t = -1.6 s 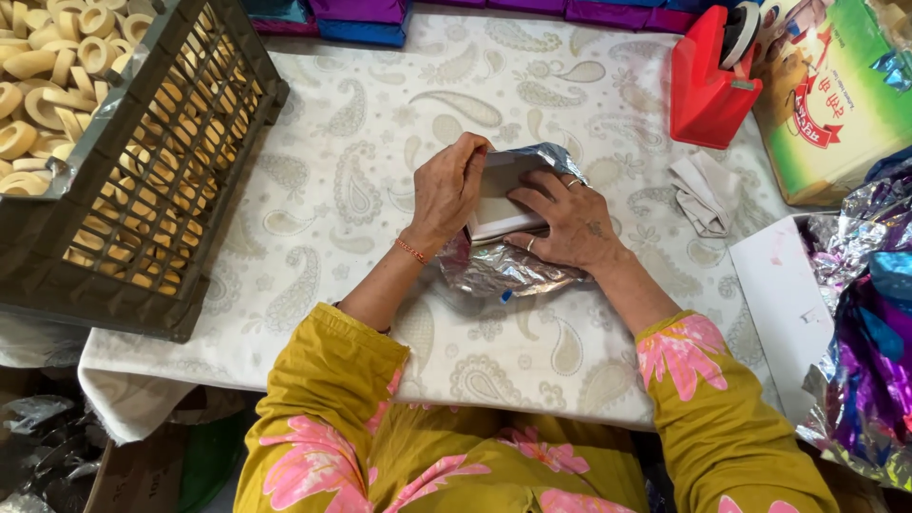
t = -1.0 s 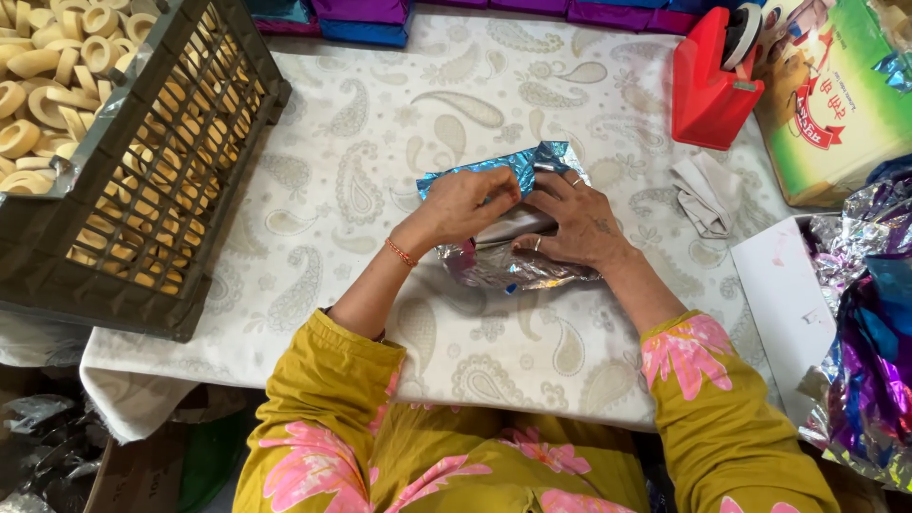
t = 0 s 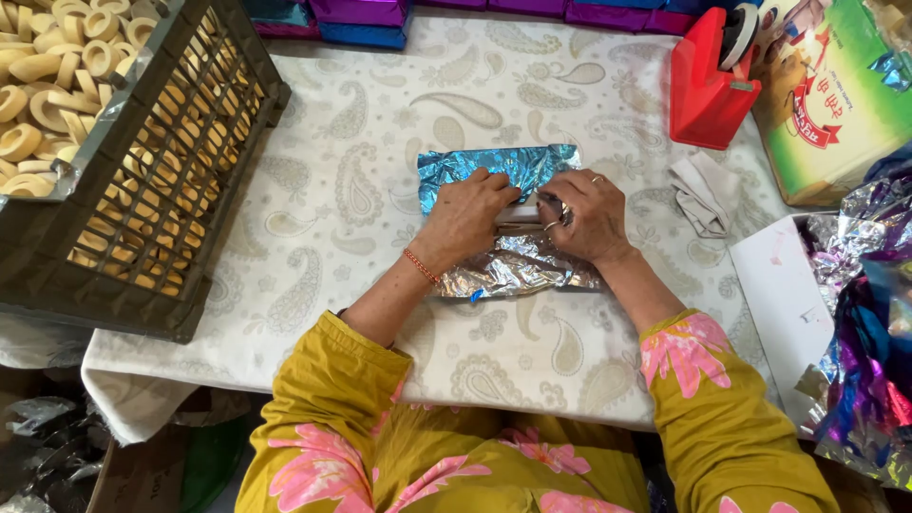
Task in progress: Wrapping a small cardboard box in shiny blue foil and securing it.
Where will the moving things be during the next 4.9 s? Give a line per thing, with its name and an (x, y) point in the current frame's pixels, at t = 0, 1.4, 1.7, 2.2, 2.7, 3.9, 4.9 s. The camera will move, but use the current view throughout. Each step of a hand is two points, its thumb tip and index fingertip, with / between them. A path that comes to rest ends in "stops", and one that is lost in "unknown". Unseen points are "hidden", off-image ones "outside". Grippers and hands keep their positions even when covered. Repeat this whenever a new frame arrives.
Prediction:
small white cardboard box: (519, 212) (499, 218) hidden hidden hidden hidden hidden
shiny blue foil sheet: (510, 217) (505, 209) (501, 198) (504, 194) stops
left hand: (487, 221)/(515, 197) (507, 287)/(504, 280) (518, 255)/(522, 246) (510, 189)/(504, 183) (534, 228)/(526, 166) (512, 192)/(512, 184) (496, 187)/(512, 166)
right hand: (545, 202)/(543, 187) (537, 200)/(534, 193) (536, 201)/(534, 192) (538, 200)/(533, 193) (539, 200)/(535, 192) (570, 222)/(564, 192) (593, 165)/(602, 147)

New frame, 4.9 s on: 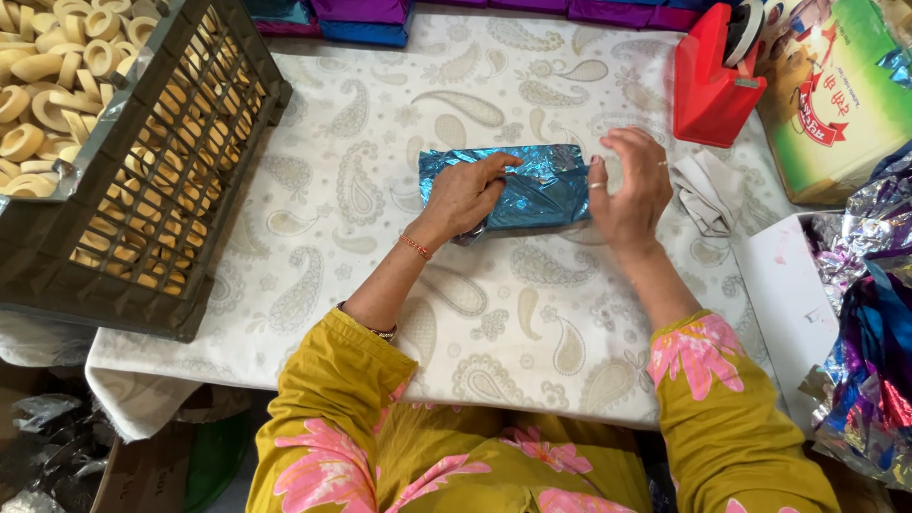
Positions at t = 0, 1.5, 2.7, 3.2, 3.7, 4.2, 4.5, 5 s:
shiny blue foil sheet: (510, 188) (507, 189) (513, 194) (507, 201) (507, 203) (509, 204) (504, 204) (502, 212)
left hand: (499, 184)/(516, 163) (457, 183)/(464, 146) (505, 197)/(482, 146) (503, 201)/(485, 168) (503, 201)/(483, 167) (502, 201)/(484, 170) (496, 201)/(474, 152) (500, 210)/(463, 134)
right hand: (597, 161)/(606, 143) (524, 209)/(518, 187) (553, 187)/(558, 156) (547, 191)/(547, 186) (574, 169)/(578, 163) (576, 171)/(585, 172) (557, 180)/(565, 185) (522, 202)/(532, 192)

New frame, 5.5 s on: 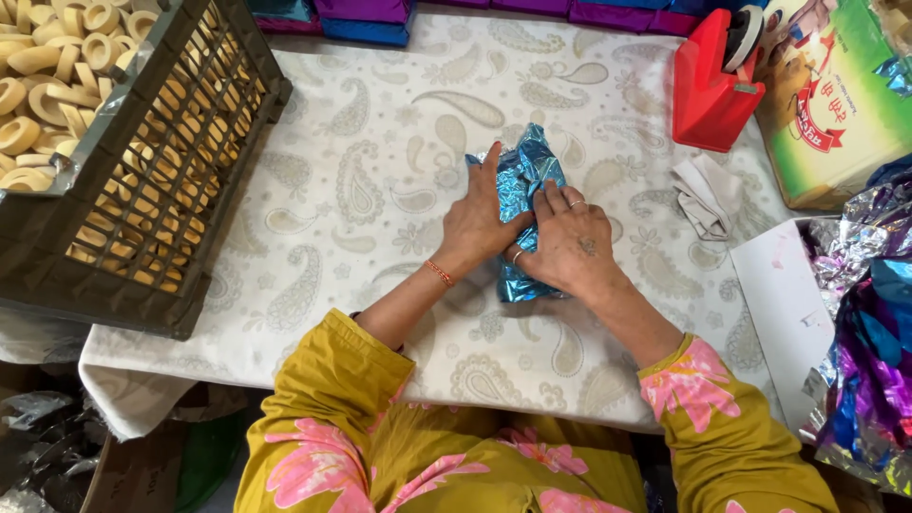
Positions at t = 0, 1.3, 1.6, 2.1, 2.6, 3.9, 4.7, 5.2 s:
left hand: (531, 221)/(489, 139) (492, 204)/(500, 196) (513, 210)/(523, 164) (510, 201)/(513, 155) (507, 194)/(515, 175) (501, 183)/(501, 176) (493, 180)/(498, 168) (491, 171)/(490, 165)
right hand: (507, 251)/(540, 190) (563, 242)/(533, 200) (563, 239)/(533, 199) (546, 214)/(542, 179) stops

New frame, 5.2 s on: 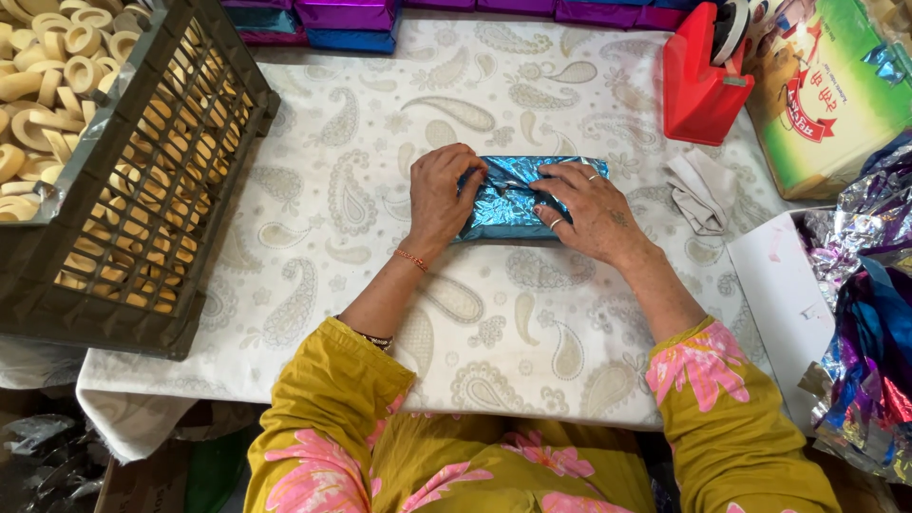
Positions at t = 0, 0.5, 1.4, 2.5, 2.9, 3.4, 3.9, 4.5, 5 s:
left hand: (481, 175)/(480, 169) (493, 189)/(492, 179) (487, 177)/(489, 172) (487, 176)/(490, 168) (492, 178)/(495, 175) (497, 178)/(495, 173) (502, 187)/(493, 173) (500, 194)/(504, 185) (483, 189)/(492, 171)

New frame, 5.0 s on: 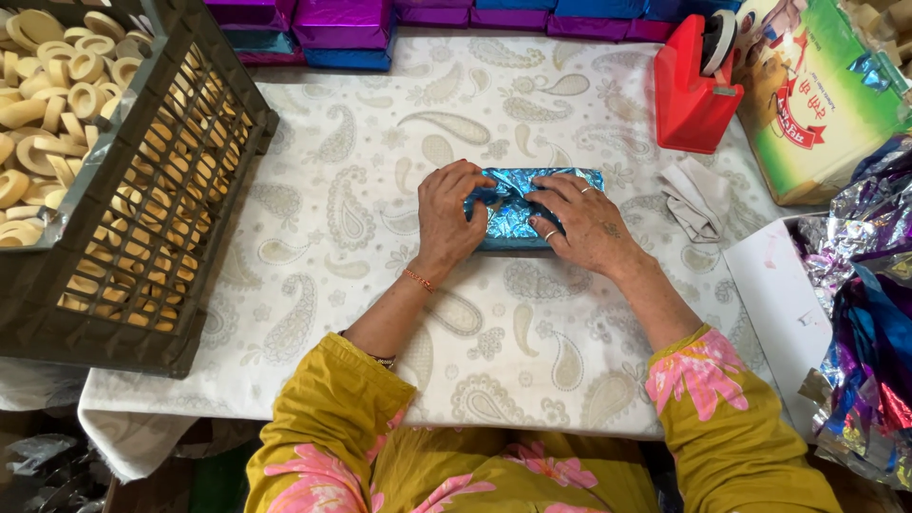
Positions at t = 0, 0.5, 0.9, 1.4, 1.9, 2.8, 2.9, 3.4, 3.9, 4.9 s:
left hand: (479, 200)/(487, 183) (492, 196)/(488, 189) (493, 196)/(489, 185) (503, 212)/(512, 168) (506, 214)/(512, 198) (519, 219)/(521, 210) (518, 219)/(519, 210) (519, 219)/(527, 194) (519, 219)/(525, 199) (533, 244)/(528, 199)
right hand: (534, 224)/(531, 197) (537, 224)/(512, 183) (541, 227)/(503, 197) (539, 224)/(526, 179) (541, 225)/(542, 197) (608, 173)/(630, 134) (598, 190)/(598, 171) (577, 198)/(576, 191) (577, 204)/(576, 199) (544, 246)/(544, 206)

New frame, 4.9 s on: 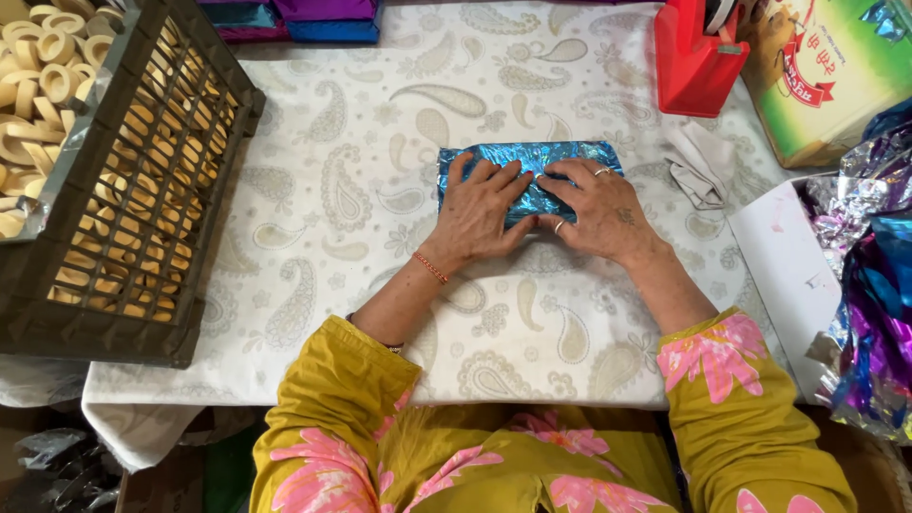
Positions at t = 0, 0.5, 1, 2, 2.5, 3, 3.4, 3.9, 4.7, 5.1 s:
left hand: (533, 221)/(526, 174) (529, 220)/(526, 177) (529, 217)/(524, 175) (528, 218)/(533, 158) (529, 219)/(519, 157) (477, 160)/(465, 120) (509, 196)/(501, 149) (484, 172)/(485, 166) stops
right hand: (544, 222)/(542, 181) (562, 178)/(571, 148) (587, 165)/(589, 148) (591, 167)/(591, 144) (570, 183)/(568, 158) (530, 227)/(527, 187) (536, 220)/(535, 163) (514, 239)/(505, 191) (501, 232)/(493, 188) (498, 231)/(501, 185)

